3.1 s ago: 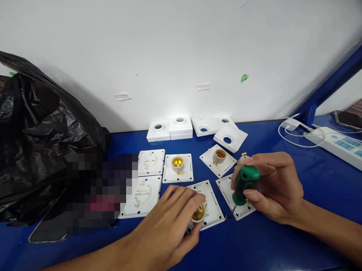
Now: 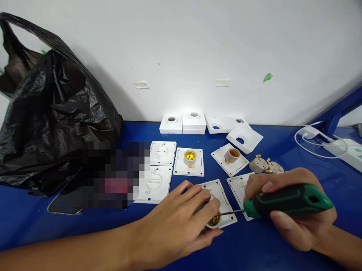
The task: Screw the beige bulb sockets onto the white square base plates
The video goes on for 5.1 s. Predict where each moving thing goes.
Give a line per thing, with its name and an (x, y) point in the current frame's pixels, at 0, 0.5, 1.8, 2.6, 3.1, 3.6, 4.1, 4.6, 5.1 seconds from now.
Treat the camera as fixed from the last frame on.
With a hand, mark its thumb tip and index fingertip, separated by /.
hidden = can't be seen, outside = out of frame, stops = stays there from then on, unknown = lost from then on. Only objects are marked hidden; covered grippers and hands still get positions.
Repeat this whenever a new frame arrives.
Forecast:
green and black screwdriver: (271, 204) (272, 182) (259, 188) (254, 192) (252, 192) (249, 193) stops
beige bulb socket: (213, 218) (212, 218) (215, 226) (215, 225) (215, 225) (216, 228) stops
left hand: (220, 230)/(219, 211) (222, 231)/(219, 214) (220, 225)/(219, 224) (213, 224)/(217, 226) (211, 225)/(220, 227) (214, 228)/(212, 236) (212, 227)/(212, 237) stops
right hand: (266, 212)/(264, 192) (279, 183)/(273, 171) (259, 190)/(253, 178) (251, 195)/(248, 180) (249, 196)/(246, 181) (247, 198)/(243, 183) (247, 199)/(245, 185) (248, 200)/(244, 184) (245, 200)/(241, 184)

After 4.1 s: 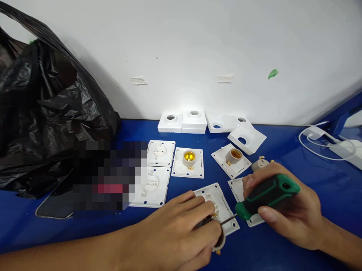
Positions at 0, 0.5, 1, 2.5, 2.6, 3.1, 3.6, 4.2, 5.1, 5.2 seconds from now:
green and black screwdriver: (255, 201) (254, 201) (253, 200) (249, 197) (249, 197) (248, 195) stops
right hand: (252, 207)/(250, 192) (253, 209)/(249, 190) (250, 209)/(245, 190) (249, 205)/(240, 193) (248, 205)/(240, 193) (248, 205)/(240, 192) (243, 203)/(239, 192) (242, 206)/(240, 198) (238, 212)/(232, 207) (238, 213)/(232, 208)

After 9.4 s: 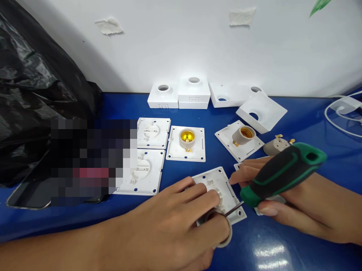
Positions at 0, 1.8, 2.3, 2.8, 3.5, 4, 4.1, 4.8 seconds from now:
left hand: (214, 230)/(216, 242) (215, 224)/(217, 235) (219, 226)/(219, 233) (217, 226)/(217, 231) (216, 226)/(219, 232) (215, 230)/(216, 235) stops

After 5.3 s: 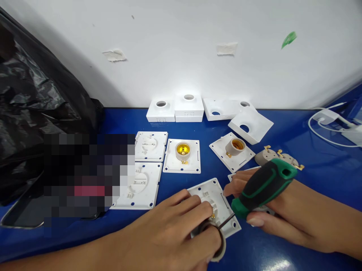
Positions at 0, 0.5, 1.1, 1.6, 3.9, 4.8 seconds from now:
green and black screwdriver: (251, 194) (251, 194) (252, 194) (252, 194) (263, 199) (260, 197)
left hand: (209, 243)/(213, 250) (208, 246)/(213, 252) (208, 244)/(213, 249) (209, 243)/(214, 249) (217, 245)/(218, 248) (210, 235)/(216, 242)
right hand: (242, 218)/(235, 215) (240, 217)/(235, 216) (240, 216)/(235, 214) (243, 217)/(237, 216) (246, 229)/(234, 224) (243, 227)/(228, 218)

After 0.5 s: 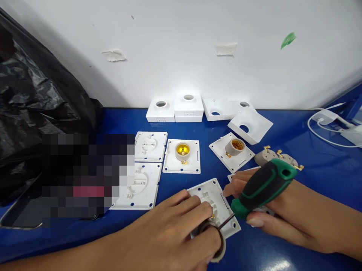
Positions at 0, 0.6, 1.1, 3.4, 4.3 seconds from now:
green and black screwdriver: (251, 194) (251, 195) (252, 195) (262, 199) (260, 197)
left hand: (207, 246)/(213, 252) (208, 245)/(213, 250) (209, 244)/(214, 249) (217, 246)/(218, 249) (210, 235)/(216, 243)
right hand: (240, 218)/(235, 216) (240, 217)/(235, 214) (242, 217)/(237, 216) (246, 230)/(234, 224) (243, 227)/(228, 219)

